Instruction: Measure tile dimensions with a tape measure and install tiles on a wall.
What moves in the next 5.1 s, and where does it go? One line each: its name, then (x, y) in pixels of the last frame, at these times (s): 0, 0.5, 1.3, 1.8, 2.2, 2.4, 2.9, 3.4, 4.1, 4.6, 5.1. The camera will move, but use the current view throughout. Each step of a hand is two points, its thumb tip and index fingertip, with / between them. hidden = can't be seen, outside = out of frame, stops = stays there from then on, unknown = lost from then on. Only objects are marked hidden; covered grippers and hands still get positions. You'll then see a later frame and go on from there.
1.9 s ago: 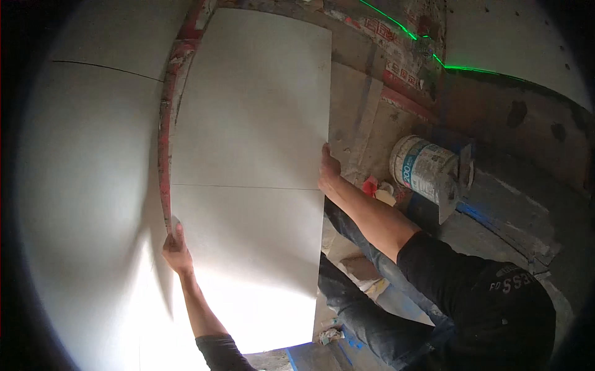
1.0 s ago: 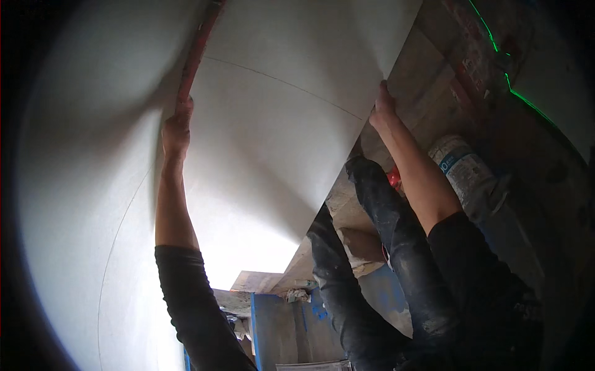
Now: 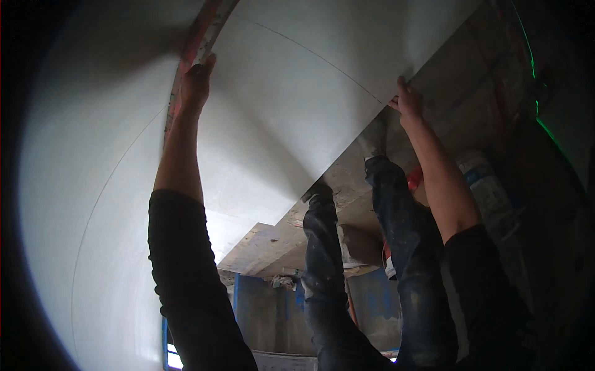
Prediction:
large white rectangular tile: (302, 83) (292, 80) (287, 87) (282, 106) (287, 93) (288, 93) (292, 83) (284, 79) (269, 99) (258, 112) (263, 109)
left hand: (215, 58)/(210, 73) (215, 55)/(204, 60) (233, 101)/(212, 93) (269, 212)/(286, 206) (279, 206)/(289, 192) (279, 206)/(290, 193) (279, 201)/(292, 187) (288, 189)/(302, 175) (277, 197)/(275, 187) (266, 212)/(262, 204) (267, 208)/(264, 199)
right hand: (398, 77)/(392, 84) (392, 87)/(388, 92) (388, 86)/(386, 92) (386, 80)/(383, 87) (395, 81)/(392, 92) (404, 80)/(400, 93) (403, 79)/(395, 89) (458, 18)/(445, 16) outside (446, 22)/(434, 19) (446, 28)/(432, 24)

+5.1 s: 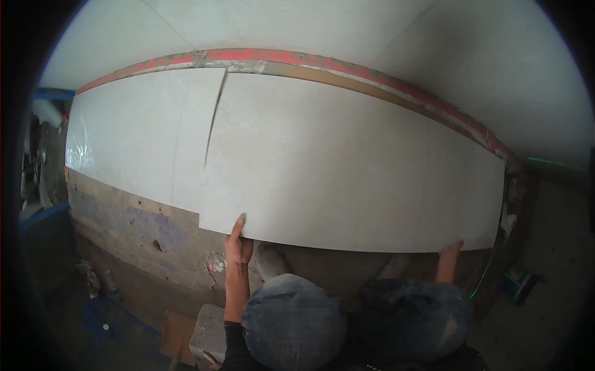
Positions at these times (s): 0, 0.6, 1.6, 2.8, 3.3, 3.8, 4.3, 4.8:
large white rectangular tile: (351, 165) (342, 167) (379, 153) (350, 154) (337, 159) (364, 160) (357, 167) (342, 164)
left hand: (242, 220)/(239, 209) (227, 215)/(233, 208) (258, 201)/(266, 197) (241, 208)/(250, 221) (230, 214)/(236, 230) (203, 214)/(207, 228) (233, 216)/(236, 224) (220, 212)/(223, 225)
right hand: (464, 240)/(453, 235) (449, 235)/(439, 229) (469, 234)/(467, 232) (453, 234)/(442, 238) (447, 233)/(434, 242) (444, 232)/(441, 242) (497, 230)/(501, 230) (489, 217)/(497, 213)

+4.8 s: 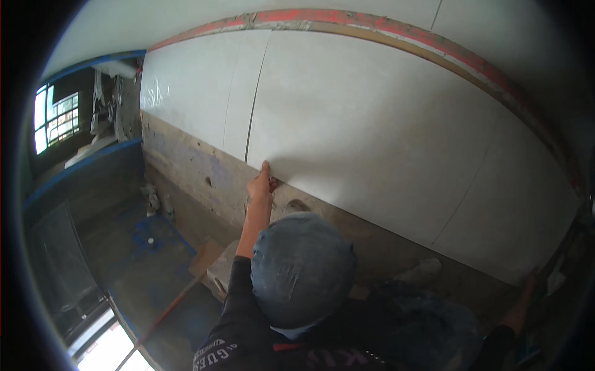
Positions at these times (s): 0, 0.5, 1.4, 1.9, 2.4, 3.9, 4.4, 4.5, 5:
large white rectangular tile: (402, 141) (404, 139) (404, 139) (404, 139) (416, 133) (359, 130) (376, 130) (368, 131) (413, 132)
left hand: (266, 162)/(268, 173) (266, 161)/(270, 172) (264, 162)/(266, 174) (265, 161)/(268, 172) (260, 161)/(264, 172) (267, 166)/(274, 173) (269, 168)/(275, 175) (265, 168)/(272, 175) (255, 170)/(268, 169)
right hand: (540, 264)/(549, 264) (539, 267)/(549, 267) (537, 269)/(547, 270) (538, 270)/(546, 275) (531, 263)/(534, 271) (487, 102)/(501, 91) (492, 111)/(510, 109) (494, 121)/(513, 121) (528, 207)/(534, 212)

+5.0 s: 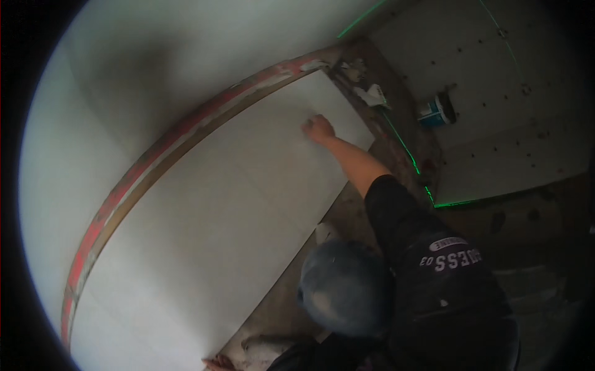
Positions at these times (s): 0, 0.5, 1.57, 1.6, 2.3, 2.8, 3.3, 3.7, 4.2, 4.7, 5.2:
large white rectangular tile: (209, 218) (219, 232) (214, 232) (212, 225) (187, 255) (175, 268) (194, 240) (194, 249) (198, 245) stops
left hand: (208, 368)/(211, 358) (202, 356)/(210, 358) (199, 361)/(208, 361) (197, 358)/(206, 358) (86, 286)/(84, 278) (77, 278)/(77, 281) (252, 328)/(268, 328) (262, 297)/(277, 288) (275, 281)/(293, 273) (268, 287)/(286, 278) (268, 287)/(286, 278)
right hand: (303, 124)/(311, 118) (342, 91)/(348, 86) (337, 98)/(335, 90) (338, 96)/(336, 88) (191, 226)/(175, 214) (185, 228)/(170, 219) (210, 157)/(205, 138) (205, 145)/(202, 126) (213, 138)/(213, 120) (209, 144)/(208, 124) (208, 142)/(209, 124)

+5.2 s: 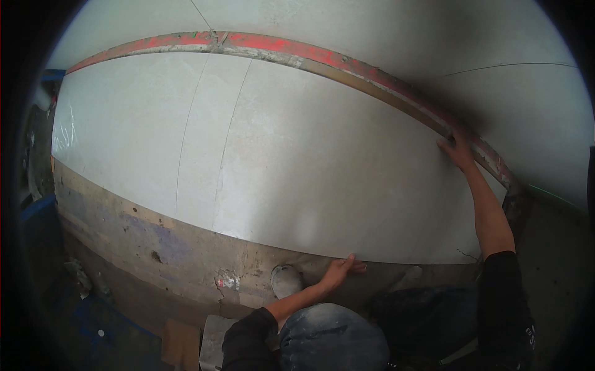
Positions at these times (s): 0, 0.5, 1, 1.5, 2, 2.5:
left hand: (353, 254)/(361, 263) (334, 224)/(335, 216) (240, 60)/(244, 56) (244, 58)/(250, 55) (246, 58)/(250, 54) (259, 90)/(257, 63)

